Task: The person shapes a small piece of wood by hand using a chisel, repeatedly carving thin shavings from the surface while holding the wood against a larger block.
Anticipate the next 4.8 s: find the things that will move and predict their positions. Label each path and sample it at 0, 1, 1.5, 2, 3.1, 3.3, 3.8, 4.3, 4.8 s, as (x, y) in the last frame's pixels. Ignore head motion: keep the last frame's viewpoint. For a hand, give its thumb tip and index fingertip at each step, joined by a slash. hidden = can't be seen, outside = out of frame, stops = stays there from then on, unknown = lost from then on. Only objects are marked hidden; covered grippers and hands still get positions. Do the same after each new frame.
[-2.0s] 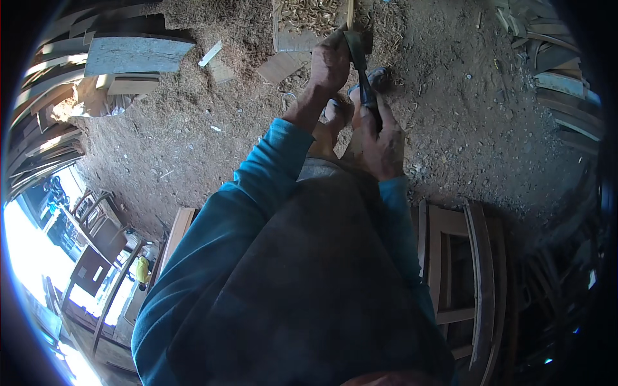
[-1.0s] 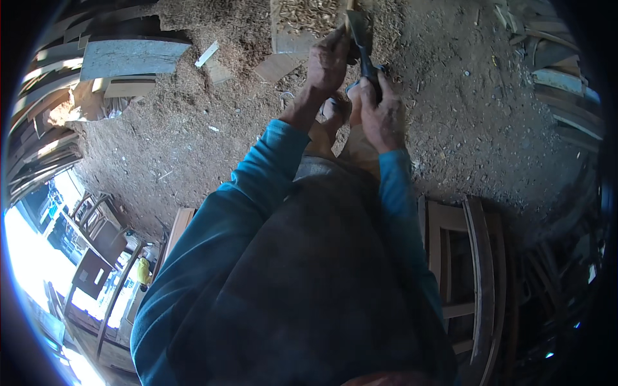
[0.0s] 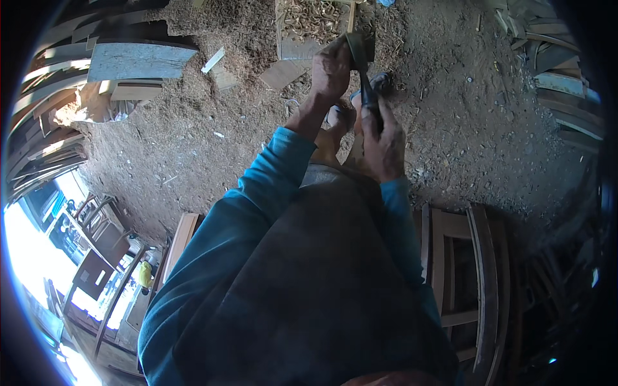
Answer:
wide chisel with dark handle: (365, 81) (371, 46) (369, 88) (367, 83) (368, 48) (369, 46) (370, 77) (364, 65) (371, 48)
thin light wooden stick: (351, 21) (354, 27) (354, 24) (357, 22) (354, 29) (353, 31) (356, 23) (355, 15) (358, 34)
right hand: (368, 107)/(374, 93) (370, 69)/(376, 63) (373, 119)/(383, 95) (367, 108)/(377, 87) (368, 76)/(375, 60) (374, 68)/(380, 54) (373, 105)/(381, 86) (366, 86)/(376, 71) (370, 66)/(382, 55)

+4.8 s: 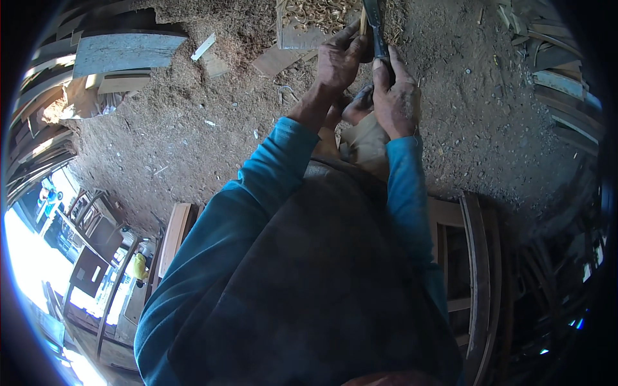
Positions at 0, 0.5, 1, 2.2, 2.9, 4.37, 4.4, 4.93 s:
wide chisel with dark handle: (379, 40) (378, 55) (382, 38) (377, 65) (371, 26) (388, 68) (386, 69) (378, 63)
thin light wooden stick: (363, 23) (363, 22) (367, 21) (362, 10) (361, 22) (354, 14) (358, 13) (360, 4)
right hand: (377, 60)/(389, 47) (380, 83)/(391, 67) (382, 61)/(395, 47) (379, 81)/(385, 67) (373, 55)/(384, 42) (386, 103)/(402, 74) (384, 106)/(399, 76) (380, 93)/(386, 70)

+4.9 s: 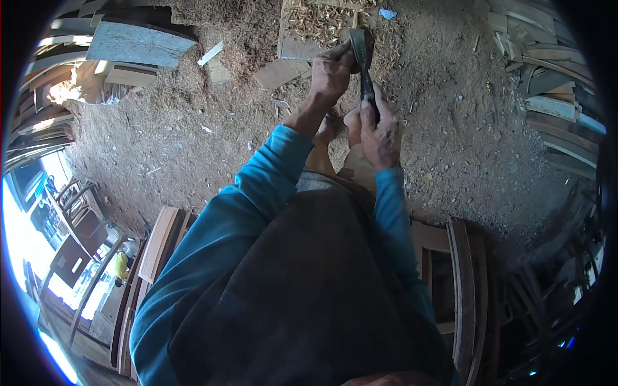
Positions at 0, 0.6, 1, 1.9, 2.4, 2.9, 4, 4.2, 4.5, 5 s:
wide chisel with dark handle: (365, 76) (366, 61) (360, 61) (367, 54) (365, 84) (364, 83) (366, 95) (361, 89) (364, 89) (364, 79)
thin light wooden stick: (354, 23) (354, 38) (355, 38) (358, 38) (357, 29) (361, 31) (361, 35) (359, 32) stops
right hand: (365, 103)/(373, 84) (368, 87)/(373, 74) (361, 79)/(370, 65) (368, 74)/(374, 63) (365, 112)/(375, 94) (365, 104)/(374, 87) (365, 118)/(373, 100) (363, 114)/(371, 96) (363, 109)/(371, 93) (365, 106)/(371, 94)

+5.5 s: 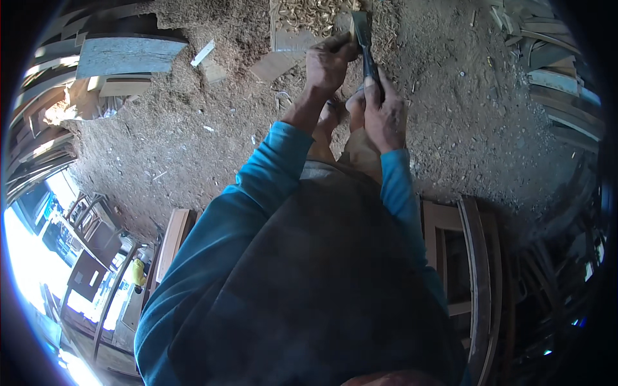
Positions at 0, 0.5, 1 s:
wide chisel with dark handle: (367, 56) (375, 40) (366, 73)
thin light wooden stick: (352, 29) (360, 26) (356, 13)
right hand: (369, 84)/(372, 71) (378, 59)/(376, 54) (369, 102)/(373, 85)

